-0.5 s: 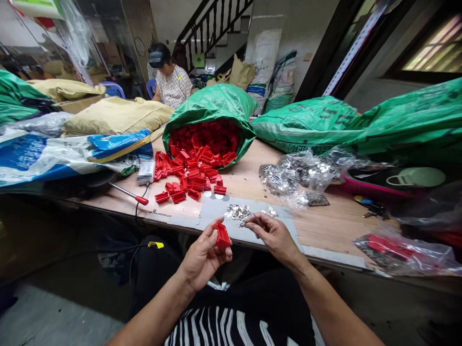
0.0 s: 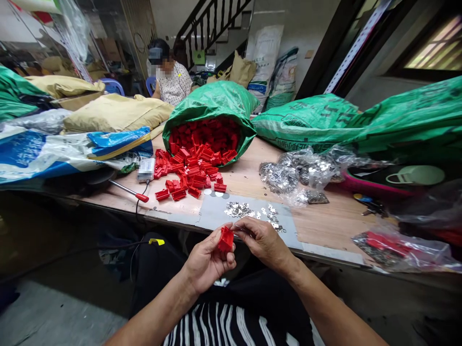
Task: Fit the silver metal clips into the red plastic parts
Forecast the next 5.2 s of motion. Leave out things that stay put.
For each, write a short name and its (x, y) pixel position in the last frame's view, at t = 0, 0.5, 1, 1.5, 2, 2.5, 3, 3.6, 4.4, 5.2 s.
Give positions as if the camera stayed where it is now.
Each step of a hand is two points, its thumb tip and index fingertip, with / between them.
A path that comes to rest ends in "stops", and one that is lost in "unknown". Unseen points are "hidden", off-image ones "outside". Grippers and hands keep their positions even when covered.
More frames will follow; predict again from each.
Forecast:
red plastic part: (226, 240) (228, 246) (227, 244) (228, 245) (228, 246) (228, 247) (232, 253) (230, 242) (234, 255) (233, 256)
small yellow-handled screwdriver: hidden hidden hidden (245, 236) (245, 234) (248, 233) (247, 236) (249, 234) (250, 247) (248, 248)
left hand: (221, 232)/(231, 224) (224, 237)/(235, 231) (223, 237)/(231, 229) (224, 238)/(232, 230) (223, 238)/(230, 230) (224, 240)/(233, 233) (230, 241)/(237, 237) (233, 250)/(234, 233) (236, 263)/(238, 250) (233, 262)/(234, 249)
right hand: (235, 230)/(231, 231) (236, 237)/(230, 240) (238, 236)/(238, 238) (237, 238)/(239, 244) (239, 238)/(241, 244) (239, 239)/(241, 241) (235, 245)/(243, 243) (236, 237)/(244, 238) (239, 256)/(239, 250) (240, 258)/(240, 250)

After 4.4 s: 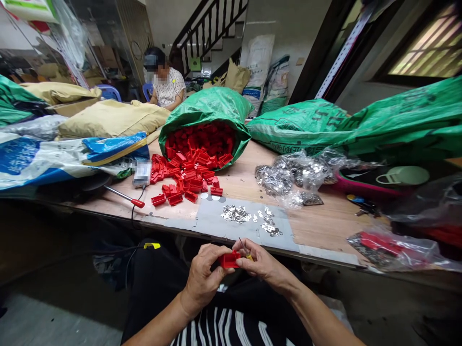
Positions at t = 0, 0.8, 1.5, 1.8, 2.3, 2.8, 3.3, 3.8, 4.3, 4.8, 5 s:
red plastic part: (230, 259) (229, 260) (222, 249) (221, 249) (216, 239) (219, 236) (220, 238) (223, 244) (212, 226) stops
small yellow-handled screwdriver: (246, 251) (245, 252) hidden hidden hidden (239, 236) (239, 233) (239, 242) (229, 231) (226, 233) (225, 233)
left hand: (232, 267)/(234, 254) (230, 266)/(231, 253) (224, 254)/(222, 242) (222, 254)/(220, 241) (217, 244)/(215, 232) (219, 242)/(221, 222) (219, 240)/(218, 221) (229, 251)/(226, 234) (216, 232)/(221, 214) (218, 232)/(221, 219) (218, 232)/(221, 219)
right hand: (236, 260)/(236, 253) (237, 262)/(237, 254) (245, 224)/(244, 224) (242, 220)/(243, 221) (248, 217)/(247, 218) (226, 238)/(230, 236) (230, 236)/(232, 235) (228, 245)/(231, 240) (230, 232)/(225, 229) stops

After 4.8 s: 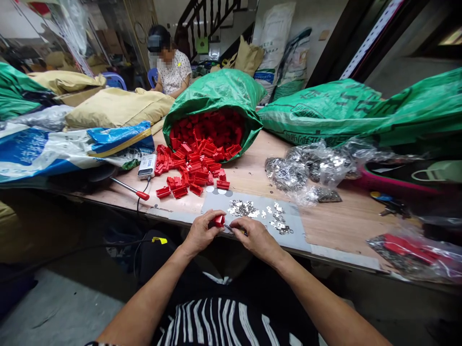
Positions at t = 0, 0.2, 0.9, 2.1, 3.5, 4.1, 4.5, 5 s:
red plastic part: (219, 221) (219, 221) (219, 221) (215, 227) (217, 249) hidden hidden hidden
red plastic part: (222, 178) (222, 178) (222, 178) (222, 178) (222, 178) (224, 173) (218, 205) (223, 247)
left hand: (223, 227)/(227, 214) (223, 228)/(227, 214) (223, 227)/(226, 215) (222, 231)/(217, 221) (224, 250)/(220, 242) (220, 252)/(218, 246) (219, 245)/(215, 233) (226, 252)/(219, 242)
right hand: (234, 229)/(229, 228) (234, 229)/(229, 228) (232, 228)/(227, 230) (239, 231)/(236, 230) (234, 209)/(229, 207) (221, 175)/(223, 177) (218, 205)/(219, 208) (265, 221)/(261, 222)

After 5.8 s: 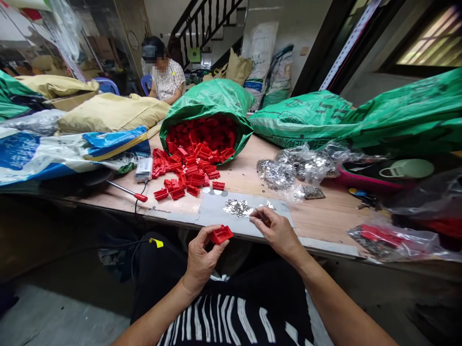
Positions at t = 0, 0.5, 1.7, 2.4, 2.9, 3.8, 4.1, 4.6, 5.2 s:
red plastic part: (222, 235) (222, 238) (228, 248) (228, 254) (219, 238) (218, 233) (218, 234) (224, 235) (215, 221)
small yellow-handled screwdriver: hidden hidden (241, 229) (245, 244) hidden hidden hidden hidden (234, 220)
silver metal clip: (248, 215) (231, 233) hidden hidden hidden hidden hidden hidden hidden
left hand: (225, 241)/(221, 228) (225, 242)/(226, 230) (229, 250)/(233, 235) (232, 260)/(234, 244) (223, 243)/(219, 232) (218, 232)/(215, 215) (218, 232)/(217, 216) (225, 237)/(224, 220) (222, 229)/(219, 215)
right hand: (252, 218)/(252, 219) (236, 233)/(233, 234) (232, 237)/(239, 239) (237, 252)/(240, 247) (241, 221)/(240, 217) (232, 230)/(231, 233) (229, 240)/(228, 244) (232, 243)/(237, 238) (236, 223)/(229, 220)

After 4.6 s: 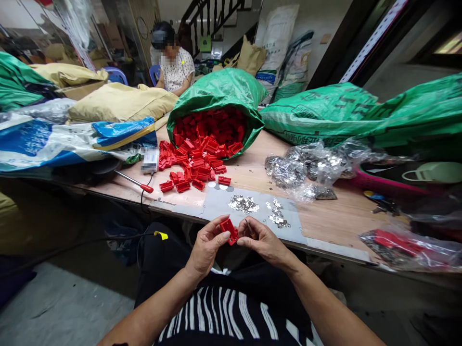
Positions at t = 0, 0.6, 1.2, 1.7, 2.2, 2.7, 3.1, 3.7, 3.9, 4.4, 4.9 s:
red plastic part: (230, 231) (220, 216) (220, 215) (222, 215) (219, 216) (225, 228) (226, 229) (221, 242) hidden hidden hidden
red plastic part: (224, 181) (224, 181) (224, 181) (224, 181) (224, 181) (224, 181) (224, 181) (224, 181) (224, 181) (223, 183) (219, 237)
small yellow-handled screwdriver: hidden (239, 216) (231, 221) (229, 220) (241, 218) hidden hidden hidden hidden hidden hidden
left hand: (230, 233)/(229, 216) (227, 224)/(225, 210) (226, 222)/(229, 207) (226, 221)/(229, 208) (227, 222)/(225, 211) (219, 219)/(222, 223) (220, 221)/(226, 222) (221, 234)/(219, 237) (217, 237)/(213, 230) (216, 236)/(218, 233) (223, 237)/(227, 235)
right hand: (236, 239)/(242, 235) (241, 219)/(234, 215) (235, 221)/(230, 221) (233, 222)/(228, 223) (242, 221)/(237, 219) (234, 232)/(226, 220) (235, 232)/(227, 223) (236, 212)/(229, 212) (234, 197)/(230, 193) (224, 189)/(220, 189) (232, 247)/(224, 249)

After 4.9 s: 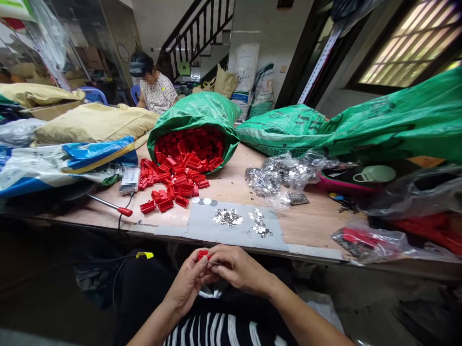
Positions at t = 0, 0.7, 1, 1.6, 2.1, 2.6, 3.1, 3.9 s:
red plastic part: (203, 256) (212, 241) (209, 239) (204, 244) (207, 250) (209, 254) (208, 252) (219, 246)
silver metal clip: hidden hidden hidden (220, 234) (214, 240) (213, 243) hidden hidden
left hand: (207, 255)/(211, 252) (217, 251)/(211, 234) (215, 249)/(208, 231) (200, 235)/(205, 235) (204, 241)/(209, 242) (205, 242)/(210, 246) (205, 240)/(209, 242) (219, 255)/(214, 234)
right hand: (216, 265)/(208, 268) (253, 214)/(250, 214) (255, 212)/(253, 211) (223, 231)/(223, 233) (217, 241)/(214, 243) (217, 244)/(213, 248) (219, 240)/(223, 242) (225, 240)/(231, 241)

